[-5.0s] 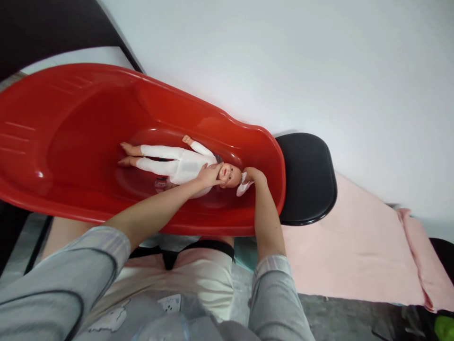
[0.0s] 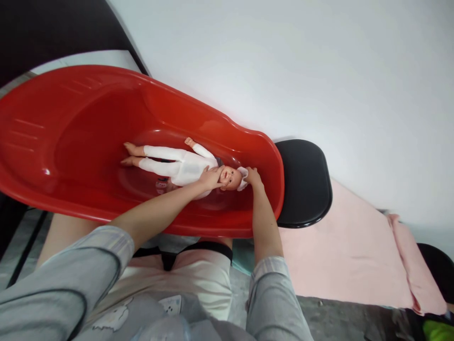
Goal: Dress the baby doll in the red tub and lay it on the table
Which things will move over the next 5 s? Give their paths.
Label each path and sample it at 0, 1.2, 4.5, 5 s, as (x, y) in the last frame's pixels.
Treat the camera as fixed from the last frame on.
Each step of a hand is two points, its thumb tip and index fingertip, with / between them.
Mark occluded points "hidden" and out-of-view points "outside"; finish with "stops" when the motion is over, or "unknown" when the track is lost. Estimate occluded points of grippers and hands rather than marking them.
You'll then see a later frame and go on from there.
pale pink washcloth: (243, 178) (218, 162) hidden (214, 188)
left hand: (225, 185)/(225, 168) (217, 168)/(217, 156) unknown
right hand: (242, 176)/(244, 171) (221, 173)/(224, 148) (222, 191)/(225, 170) (223, 192)/(226, 169)

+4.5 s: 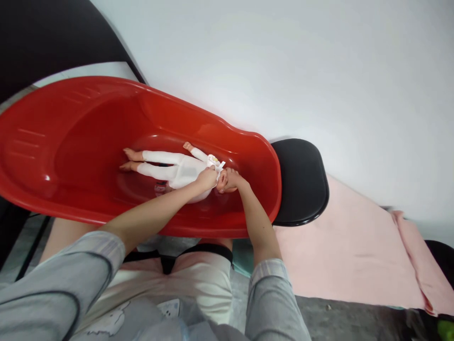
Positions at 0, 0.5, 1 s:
pale pink washcloth: hidden (212, 190) (212, 164)

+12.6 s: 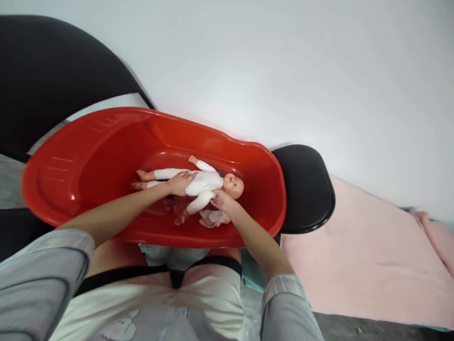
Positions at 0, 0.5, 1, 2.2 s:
left hand: (193, 190)/(198, 174) (191, 192)/(201, 179) (193, 179)/(187, 168) unknown
right hand: (211, 190)/(212, 187) (217, 184)/(214, 186) (218, 179)/(219, 177) (213, 181)/(207, 177)

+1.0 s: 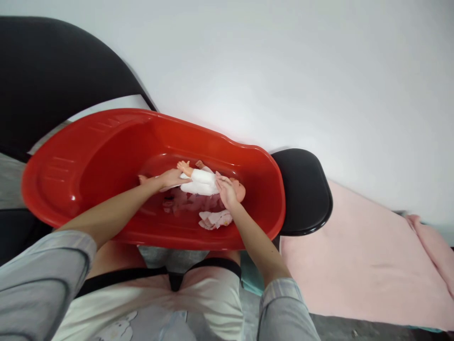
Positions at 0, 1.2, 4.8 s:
pale pink washcloth: (215, 220) (215, 220) (210, 193)
right hand: (218, 181)/(220, 179) (214, 183)/(208, 179) (209, 190)/(211, 190)

